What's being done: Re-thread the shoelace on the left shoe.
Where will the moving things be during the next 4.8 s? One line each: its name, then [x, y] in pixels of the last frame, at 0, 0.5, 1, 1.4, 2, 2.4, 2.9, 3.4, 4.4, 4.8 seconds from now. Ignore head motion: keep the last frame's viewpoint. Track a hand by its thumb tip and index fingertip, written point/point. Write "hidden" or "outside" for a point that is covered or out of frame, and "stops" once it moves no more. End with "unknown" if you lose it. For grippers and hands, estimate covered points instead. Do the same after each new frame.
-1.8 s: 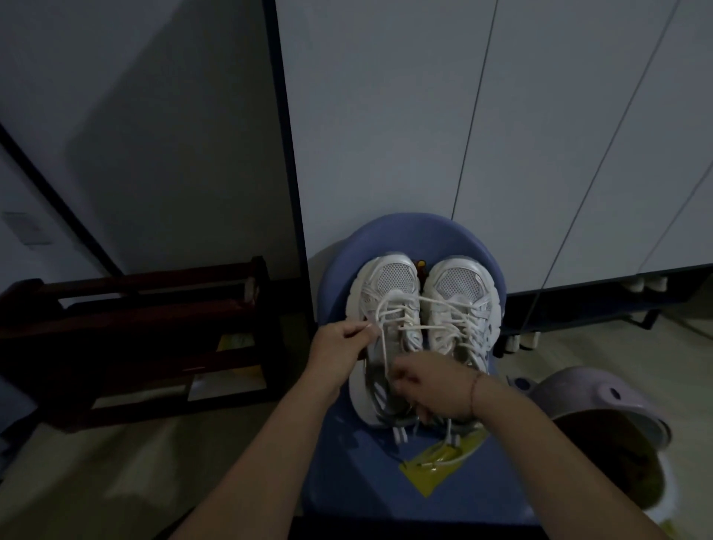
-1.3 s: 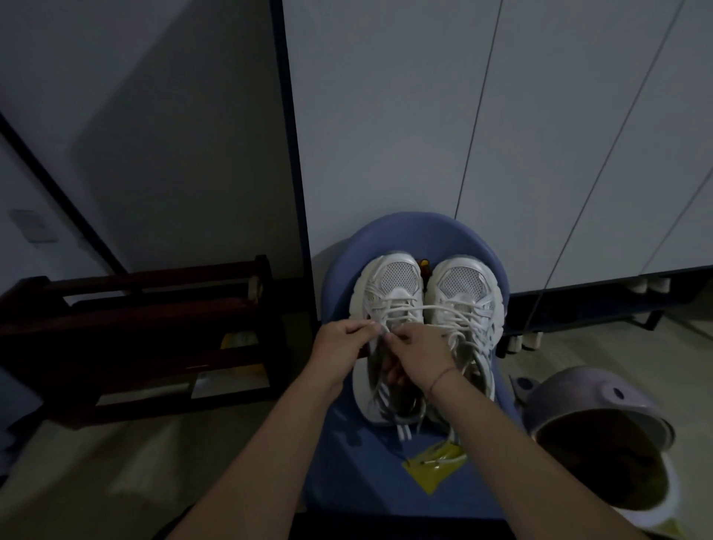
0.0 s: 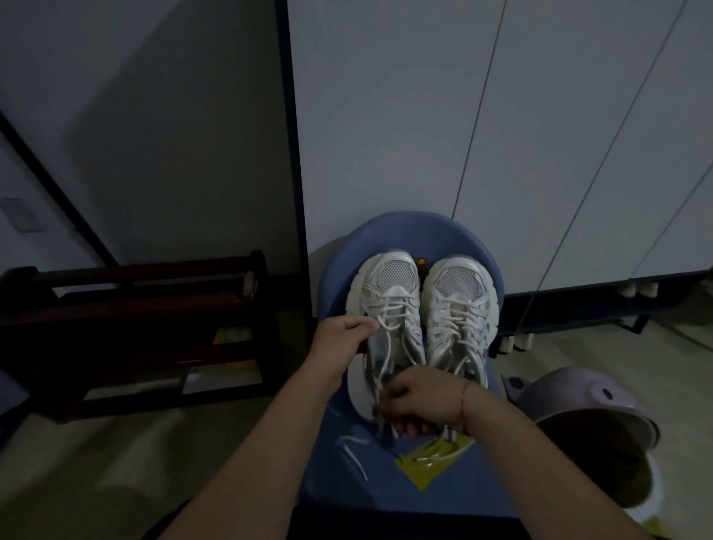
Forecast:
white shoelace: [388, 345] [385, 342] [409, 339] [400, 324] [379, 322] [403, 320] [396, 313] [395, 310] stops
left hand: [379, 323]/[383, 323] [378, 323]/[382, 321] [389, 305]/[396, 312] [380, 309]/[398, 321] [330, 298]/[314, 291] [403, 331]/[402, 346] [382, 318]/[385, 333] [377, 319]/[383, 317] [391, 309]/[389, 309] [391, 309]/[390, 309]
right hand: [376, 405]/[385, 419] [373, 369]/[384, 382] [410, 322]/[407, 337] [427, 313]/[417, 323] [416, 334]/[402, 352] [414, 331]/[404, 346] [400, 357]/[400, 363] [411, 337]/[393, 328] stops

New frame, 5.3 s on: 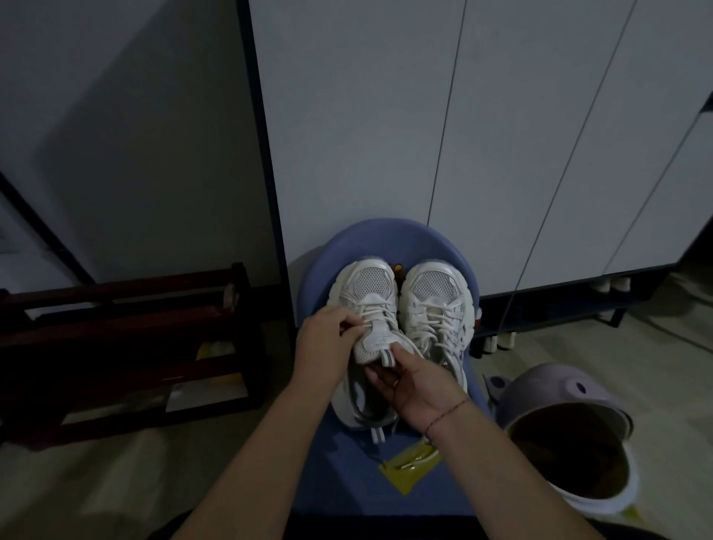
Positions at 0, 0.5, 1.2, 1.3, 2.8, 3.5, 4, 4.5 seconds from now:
white shoelace: [373, 315] [373, 312] [367, 320] [367, 320] [363, 319] [368, 320] [397, 319] [398, 327]
left hand: [361, 325]/[362, 322] [365, 321]/[363, 299] [365, 330]/[374, 360] [376, 335]/[398, 359] [371, 330]/[391, 329] [371, 329]/[390, 328] [373, 332]/[383, 334] [405, 335]/[441, 362]
right hand: [384, 342]/[372, 337] [384, 343]/[371, 339] [386, 338]/[373, 345] [385, 339]/[372, 349] [384, 327]/[389, 326] [389, 325]/[386, 314] [451, 295]/[454, 292] [410, 330]/[405, 348]

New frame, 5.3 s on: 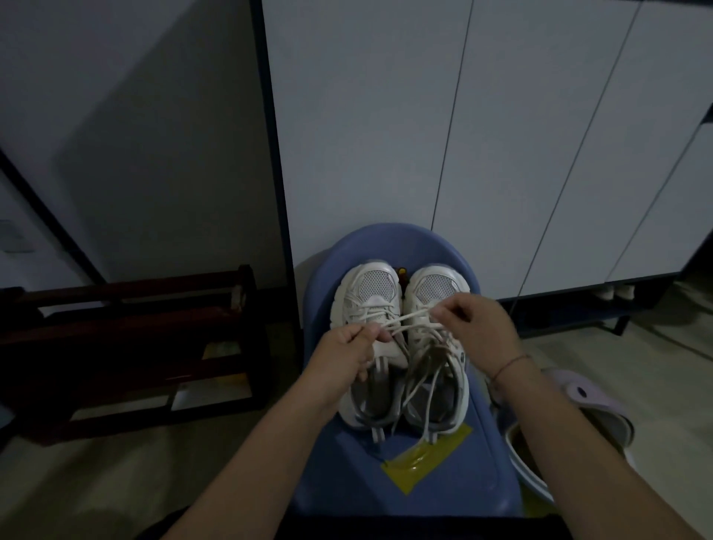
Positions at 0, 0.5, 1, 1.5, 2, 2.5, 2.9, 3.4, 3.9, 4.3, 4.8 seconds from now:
white shoelace: [401, 323] [383, 322] [384, 324] [381, 320] [377, 317] [377, 318] [375, 317] [388, 323] [386, 322] [382, 321] [364, 325]
left hand: [372, 323]/[389, 341] [378, 326]/[386, 352] [354, 332]/[381, 346] [360, 333]/[385, 347] [370, 335]/[388, 348] [370, 335]/[388, 352] [371, 336]/[387, 355] [360, 343]/[378, 372] [374, 330]/[375, 322] [374, 325]/[371, 325] [291, 303]/[289, 308]
right hand: [433, 306]/[433, 316] [391, 335]/[381, 329] [406, 326]/[404, 325] [399, 321]/[400, 327] [388, 323]/[389, 314] [393, 326]/[390, 323] [392, 325]/[386, 319] [391, 343]/[353, 370] [387, 349]/[370, 344] stops

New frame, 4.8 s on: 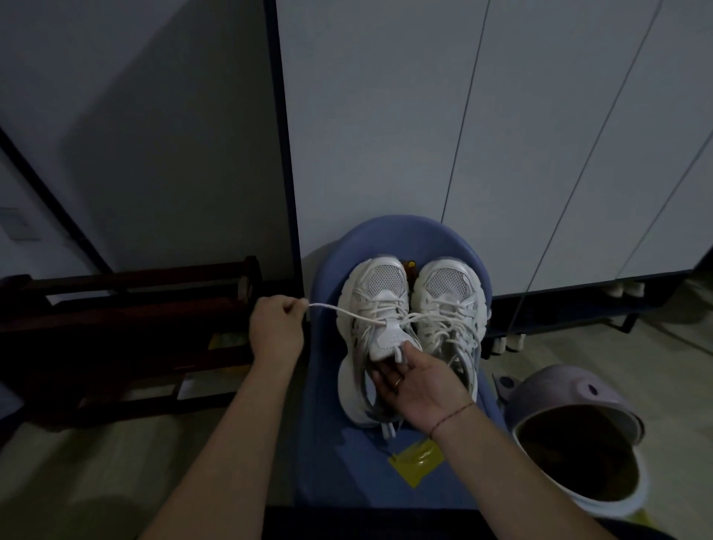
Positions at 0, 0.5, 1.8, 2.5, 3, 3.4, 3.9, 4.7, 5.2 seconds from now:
white shoelace: [373, 318] [391, 315] [376, 318] [385, 311] [377, 315] [375, 303] [383, 313] stops
left hand: [300, 295]/[297, 300] [377, 321]/[375, 323] [317, 302]/[322, 307] [352, 316]/[355, 328] [360, 322]/[361, 333] [343, 325]/[350, 320] [361, 327]/[362, 320] [372, 327]/[359, 312] [383, 339]/[367, 330]
right hand: [395, 341]/[382, 338] [396, 341]/[380, 339] [395, 343]/[381, 343] [423, 295]/[417, 304] [393, 313]/[388, 312] [399, 309]/[393, 316] [370, 332]/[367, 344] [381, 337]/[364, 332] [379, 341]/[371, 343]

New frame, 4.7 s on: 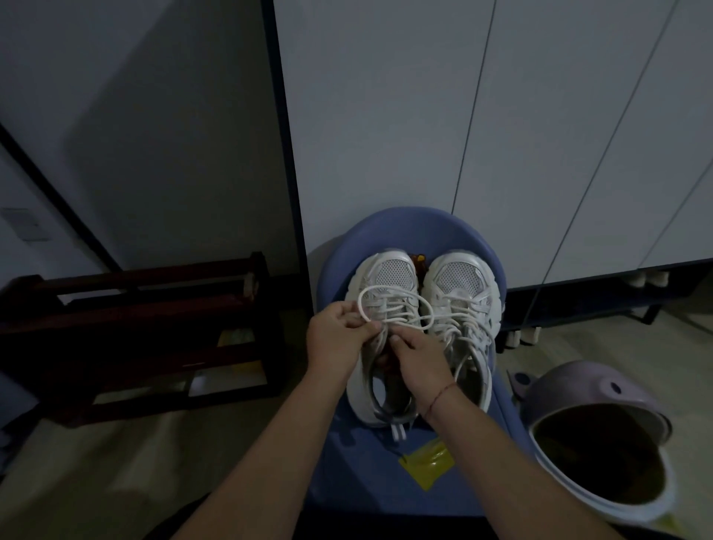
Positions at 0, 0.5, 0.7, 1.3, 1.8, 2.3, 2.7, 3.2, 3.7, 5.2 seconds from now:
white shoelace: [394, 310] [391, 310] [392, 314] [391, 315] [390, 318] [391, 335] [398, 326] [425, 319] [419, 315] [416, 313]
left hand: [380, 324]/[366, 309] [391, 338]/[375, 328] [376, 327]/[379, 330] [372, 327]/[378, 331] [375, 325]/[378, 328] [379, 323]/[382, 328] [383, 324]/[380, 326] [449, 343]/[463, 342] [417, 328]/[432, 351] [418, 347]/[417, 335]
right hand: [390, 335]/[372, 330] [388, 339]/[379, 341] [393, 353]/[392, 364] [381, 334]/[376, 343] [373, 347]/[373, 353] [393, 390]/[408, 404] [423, 326]/[444, 347] [448, 295]/[434, 299] [430, 313]/[416, 315] [418, 326]/[416, 326]

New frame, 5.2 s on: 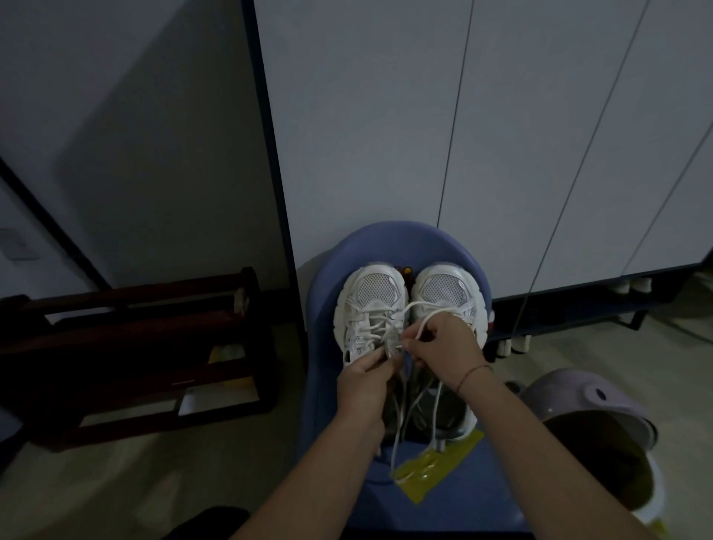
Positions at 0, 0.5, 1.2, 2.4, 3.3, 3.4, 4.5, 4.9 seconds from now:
white shoelace: [403, 325] [402, 325] [402, 331] [395, 345] [393, 357] [384, 352] [367, 320] [365, 323]
left hand: [405, 358]/[404, 347] [388, 352]/[398, 344] [400, 356]/[409, 354] [400, 378]/[402, 388] [396, 431]/[396, 447] [386, 388]/[392, 408] [359, 340]/[359, 331] [363, 346]/[357, 339]
right hand: [405, 338]/[403, 338] [401, 343]/[406, 335] [397, 368]/[410, 350] [406, 358]/[406, 348] [404, 360]/[406, 336] [404, 357]/[401, 326] [367, 378]/[352, 366] [364, 378]/[350, 368]

